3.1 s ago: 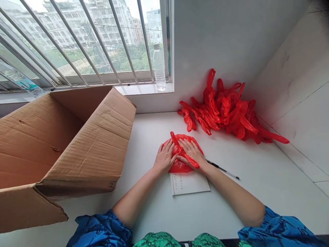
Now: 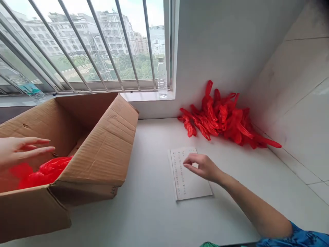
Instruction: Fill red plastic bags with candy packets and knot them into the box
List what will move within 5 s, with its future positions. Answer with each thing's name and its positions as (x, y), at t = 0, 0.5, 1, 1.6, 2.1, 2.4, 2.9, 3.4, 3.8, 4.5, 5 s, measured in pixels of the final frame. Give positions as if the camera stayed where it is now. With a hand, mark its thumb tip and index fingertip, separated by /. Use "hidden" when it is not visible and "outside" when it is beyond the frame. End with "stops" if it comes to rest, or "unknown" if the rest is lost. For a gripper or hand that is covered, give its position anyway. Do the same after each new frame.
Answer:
red plastic bag: (188, 126) (187, 122) (184, 163) (183, 161) (189, 154) (182, 152) (182, 160) (188, 148) (188, 155) (186, 155) (189, 153)
small red and white candy packet: hidden hidden hidden hidden hidden hidden hidden hidden (185, 153) (185, 153) (177, 156)
right hand: (186, 165)/(186, 168) (188, 128)/(190, 126) (196, 150)/(192, 151) (200, 150)/(200, 153) (191, 160)/(192, 151) (212, 144)/(211, 147) (185, 162)/(185, 163) (187, 161)/(189, 161) (194, 142)/(193, 152) (194, 153)/(193, 155) (180, 153)/(175, 150)

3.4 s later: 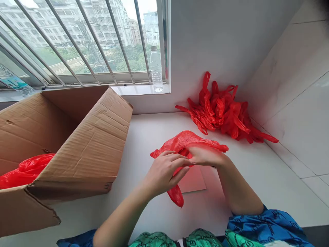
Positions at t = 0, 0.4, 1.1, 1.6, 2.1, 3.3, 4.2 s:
small red and white candy packet: hidden (178, 150) (178, 150) (170, 153) (170, 151) stops
left hand: (186, 168)/(192, 166) (174, 159)/(167, 160) (167, 158)/(169, 158) (165, 158)/(166, 163) (165, 152)/(164, 160) (170, 159)/(172, 160) (174, 162)/(176, 158)
right hand: (179, 159)/(182, 158) (188, 138)/(187, 149) (188, 150)/(187, 152) (172, 151)/(168, 147) (174, 149)/(172, 147) (190, 143)/(186, 146) (186, 141)/(182, 142)

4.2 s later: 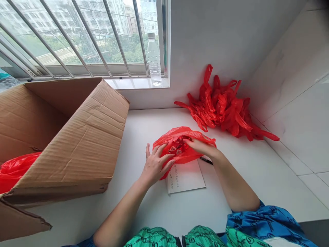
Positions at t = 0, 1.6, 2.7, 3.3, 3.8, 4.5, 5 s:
red plastic bag: (181, 145) (178, 132) (183, 146) (184, 150) (183, 148) (176, 141) (172, 145)
right hand: (185, 138)/(181, 140) (256, 110)/(249, 110) (187, 124)/(177, 116) (179, 124)/(172, 119) (180, 131)/(178, 131) (194, 140)/(196, 144) (197, 139)/(195, 124)

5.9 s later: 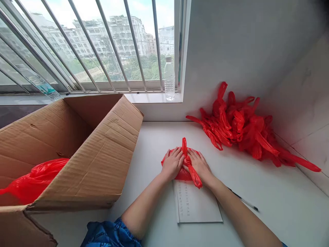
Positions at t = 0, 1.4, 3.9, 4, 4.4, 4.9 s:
red plastic bag: (184, 165) (142, 226) (60, 189) (59, 188) (56, 183) (48, 173)
left hand: (183, 157)/(185, 151) (110, 244)/(122, 222) (61, 196)/(51, 195) unknown
right hand: (184, 163)/(185, 151) (176, 214)/(169, 201) unknown

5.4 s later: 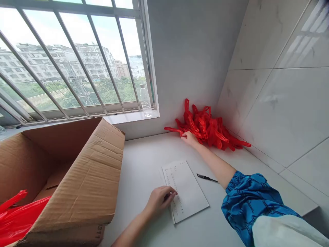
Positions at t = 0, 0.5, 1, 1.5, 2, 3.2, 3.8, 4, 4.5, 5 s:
red plastic bag: (184, 133) (173, 170) (175, 172) (173, 166) (176, 170) (183, 173) (180, 170) (180, 167) (178, 175) (178, 175)
left hand: (173, 193)/(176, 197) (156, 172)/(157, 171) (177, 171)/(179, 169) (159, 163)/(158, 162) (168, 168)/(171, 167) (160, 186)/(168, 187) (176, 185)/(182, 179) (177, 178)/(174, 188) (174, 191)/(168, 173) (176, 190)/(171, 171)
right hand: (181, 137)/(181, 136) (181, 164)/(184, 166) (181, 172)/(180, 167) (193, 157)/(191, 157) (187, 167)/(184, 166) (203, 197)/(193, 194) (187, 180)/(188, 172) (185, 172)/(192, 173) (188, 179)/(187, 168) (183, 172)/(179, 169)

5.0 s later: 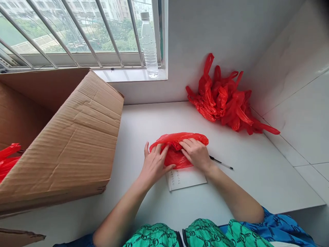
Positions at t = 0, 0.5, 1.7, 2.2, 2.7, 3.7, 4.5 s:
red plastic bag: (178, 150) (183, 149) (186, 148) (185, 149) (188, 150) (187, 150) (186, 147)
red and gold candy packet: (176, 145) (185, 143) (183, 145) stops
left hand: (173, 163)/(171, 145) (173, 161)/(173, 157) (174, 162)/(176, 156) (174, 162)/(175, 156) (164, 160)/(167, 147) (159, 166)/(160, 166) (169, 141)/(164, 115)
right hand: (183, 149)/(179, 144) (192, 141)/(188, 138) (201, 144)/(196, 143) (196, 147)/(194, 144) (235, 139)/(234, 138) (214, 152)/(218, 156) (212, 137)/(209, 114)

